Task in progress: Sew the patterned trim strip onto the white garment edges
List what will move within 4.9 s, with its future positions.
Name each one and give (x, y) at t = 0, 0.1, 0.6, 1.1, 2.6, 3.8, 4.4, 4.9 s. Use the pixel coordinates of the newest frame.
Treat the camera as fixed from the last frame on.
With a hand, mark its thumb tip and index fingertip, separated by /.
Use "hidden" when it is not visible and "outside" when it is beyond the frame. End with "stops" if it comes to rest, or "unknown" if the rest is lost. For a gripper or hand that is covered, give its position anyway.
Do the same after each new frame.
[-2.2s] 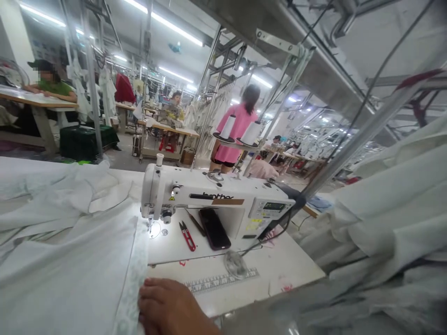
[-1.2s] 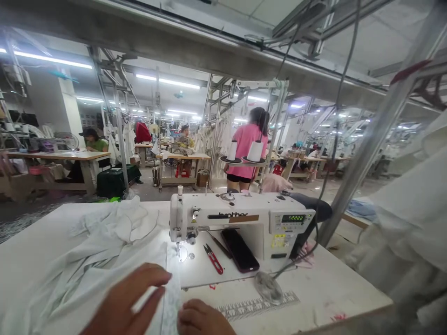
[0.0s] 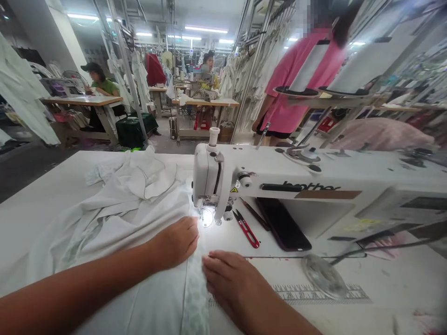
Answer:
white garment with patterned trim: (129, 228) (131, 220) (133, 217) (110, 259) (110, 244) (125, 231) (121, 229) (130, 203)
left hand: (196, 236)/(200, 239) (195, 225)/(195, 230) (193, 209)/(191, 214) outside/(193, 316) (145, 255)/(152, 229) (193, 228)/(193, 213) (200, 299)/(196, 308) (198, 246)/(202, 252)
right hand: (209, 284)/(198, 272) (207, 270)/(196, 260) (203, 246)/(195, 238) unknown

